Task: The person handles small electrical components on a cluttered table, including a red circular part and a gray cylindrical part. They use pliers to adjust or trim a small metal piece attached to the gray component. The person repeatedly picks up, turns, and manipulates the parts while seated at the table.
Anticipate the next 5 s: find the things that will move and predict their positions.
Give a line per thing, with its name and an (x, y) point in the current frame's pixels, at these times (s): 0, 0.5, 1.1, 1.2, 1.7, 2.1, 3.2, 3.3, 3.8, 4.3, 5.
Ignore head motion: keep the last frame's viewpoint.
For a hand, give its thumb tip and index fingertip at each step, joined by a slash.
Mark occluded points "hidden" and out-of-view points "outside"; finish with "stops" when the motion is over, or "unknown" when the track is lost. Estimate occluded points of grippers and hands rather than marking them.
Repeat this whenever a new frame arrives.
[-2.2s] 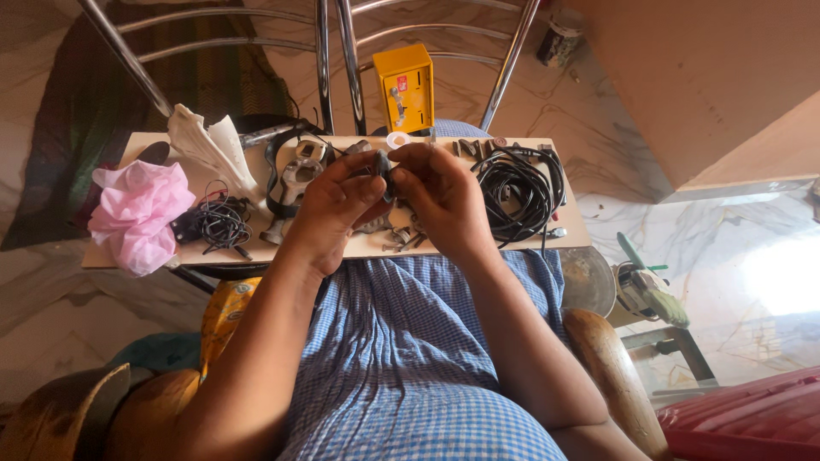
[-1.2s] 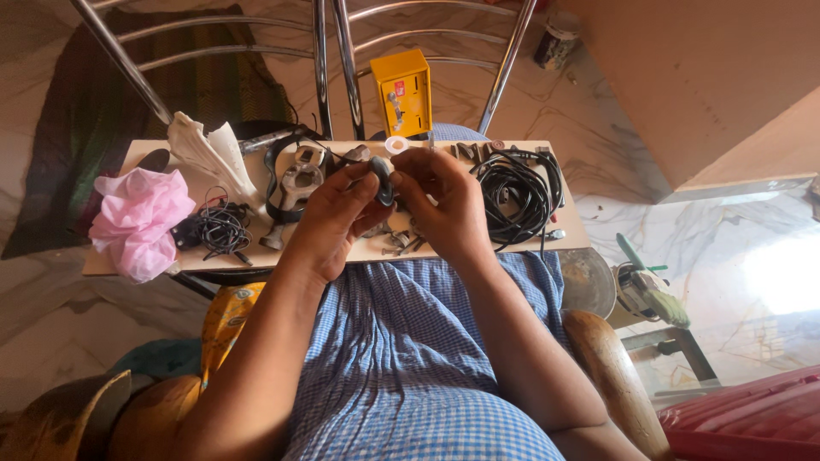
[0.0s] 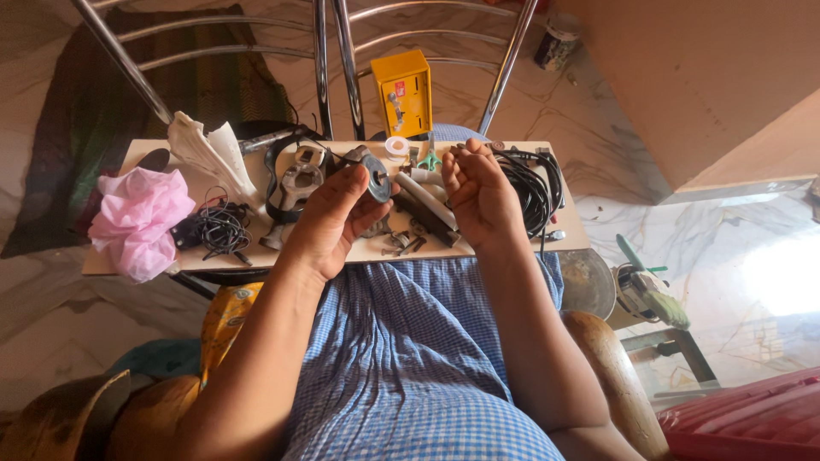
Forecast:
left hand: (361, 172)/(377, 173) (365, 175)/(377, 172) (366, 179)/(375, 168) (362, 178)/(374, 172) (346, 167)/(367, 176) (367, 182)/(378, 181) (358, 172)/(376, 175) (365, 179)/(378, 175) (356, 177)/(379, 179) (341, 170)/(365, 177) (360, 180)/(372, 183)
right hand: (468, 152)/(470, 144) (413, 174)/(412, 158) (414, 180)/(414, 159) (429, 179)/(427, 166) (406, 184)/(405, 178) (391, 196)/(391, 181) (398, 188)/(399, 174) (393, 194)/(395, 177) (403, 202)/(401, 173) (439, 189)/(443, 183) (409, 183)/(415, 173)

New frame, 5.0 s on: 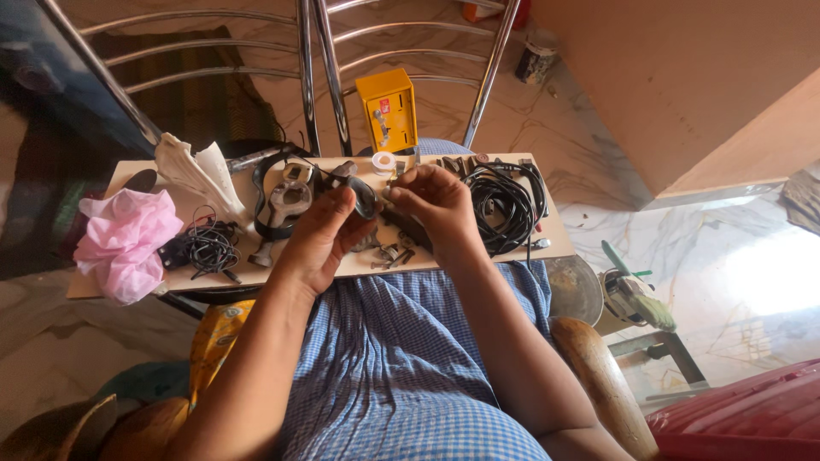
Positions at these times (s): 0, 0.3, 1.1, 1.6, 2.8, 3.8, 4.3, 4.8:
left hand: (348, 194)/(360, 196) (357, 200)/(365, 194) (362, 207)/(365, 196) stops
right hand: (396, 195)/(401, 186) (381, 209)/(384, 198) (386, 210)/(386, 204) (383, 205)/(382, 196) (383, 211)/(385, 200) (388, 204)/(386, 193) (385, 210)/(388, 194) (384, 214)/(384, 199)

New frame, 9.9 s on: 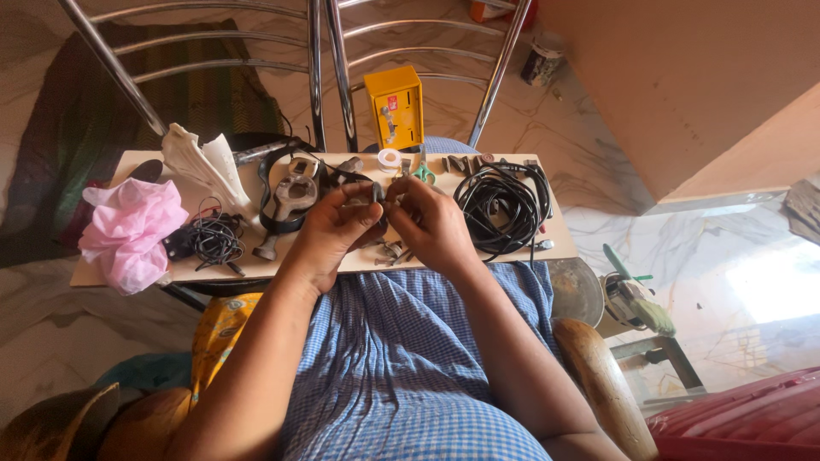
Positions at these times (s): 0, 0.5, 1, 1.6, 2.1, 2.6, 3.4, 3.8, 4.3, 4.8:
gray metal disc with center bolt: (378, 199) (391, 158) (389, 145) (384, 141) (389, 149) (381, 162) (373, 162) (370, 162) (314, 110) (315, 117)
red-handled pliers: hidden hidden hidden hidden (522, 156) (522, 156) (525, 157) (568, 88) (561, 68) (421, 181)
left hand: (374, 210)/(374, 190) (397, 185)/(386, 145) (392, 167)/(388, 132) (389, 156)/(381, 132) (393, 163)/(387, 144) (382, 176)/(378, 157) (376, 173)/(372, 160) (373, 172)/(368, 158) (306, 115)/(310, 93) (307, 127)/(310, 97)
right hand: (391, 211)/(396, 200) (400, 175)/(402, 155) (398, 158)/(398, 138) (542, 165)/(560, 163) (520, 173)/(528, 177) (540, 201)/(544, 199) (534, 186)/(543, 187) (561, 132)/(562, 120) (557, 132)/(543, 90) (434, 241)/(410, 202)

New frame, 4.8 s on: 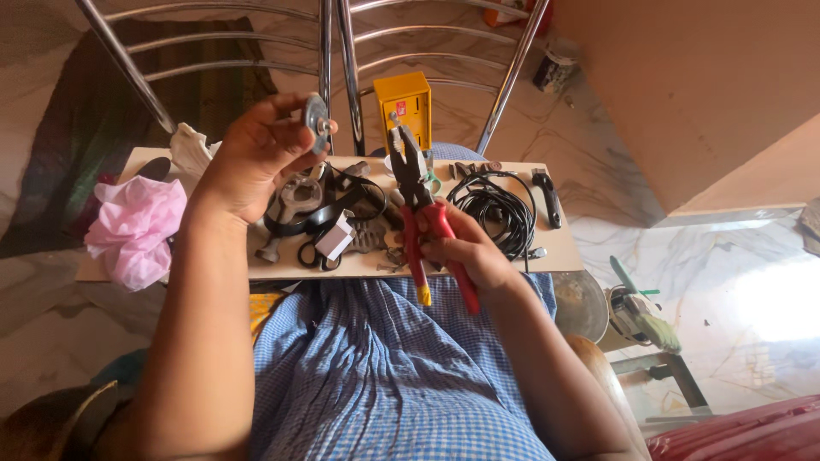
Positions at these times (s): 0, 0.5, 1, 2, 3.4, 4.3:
gray metal disc with center bolt: (315, 123) (324, 128) (326, 132) (330, 99) (352, 152) (359, 151)
red-handled pliers: (418, 199) (408, 228) (377, 295) (443, 184) (409, 200) (413, 203)
left hand: (306, 134)/(311, 102) (313, 135)/(323, 112) (313, 137)/(324, 119) (317, 97)/(332, 88) (354, 145)/(354, 151) (356, 161)/(360, 141)
right hand: (434, 253)/(411, 211) (420, 280)/(415, 227) (393, 344)/(370, 311) (442, 254)/(418, 201) (415, 258)/(414, 212) (418, 249)/(415, 213)

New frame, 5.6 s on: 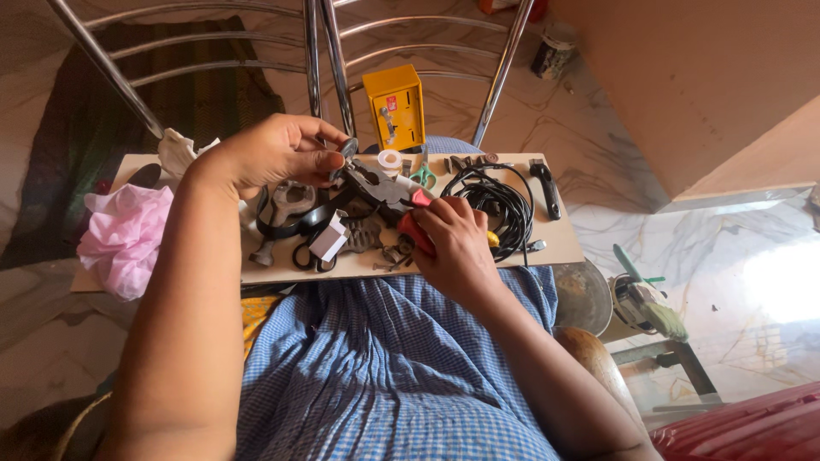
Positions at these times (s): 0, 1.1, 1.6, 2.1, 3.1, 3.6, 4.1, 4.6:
gray metal disc with center bolt: (346, 154) (352, 163) (352, 165) (341, 138) (347, 127) (346, 123) (334, 122) (347, 123)
red-handled pliers: (405, 204) (405, 212) (402, 216) (406, 225) (393, 205) (400, 203) (459, 172) (424, 186)
left hand: (337, 163)/(345, 148) (346, 169)/(353, 159) (344, 188)/(359, 150) (335, 163)/(343, 121) (353, 156)/(345, 110) (348, 154)/(341, 106) (340, 149)/(327, 106) (350, 152)/(340, 114)
right hand: (418, 250)/(414, 213) (421, 257)/(415, 221) (423, 263)/(410, 228) (419, 274)/(397, 243) (397, 248)/(389, 222) (399, 247)/(392, 221) (445, 206)/(442, 171) (418, 230)/(412, 205)

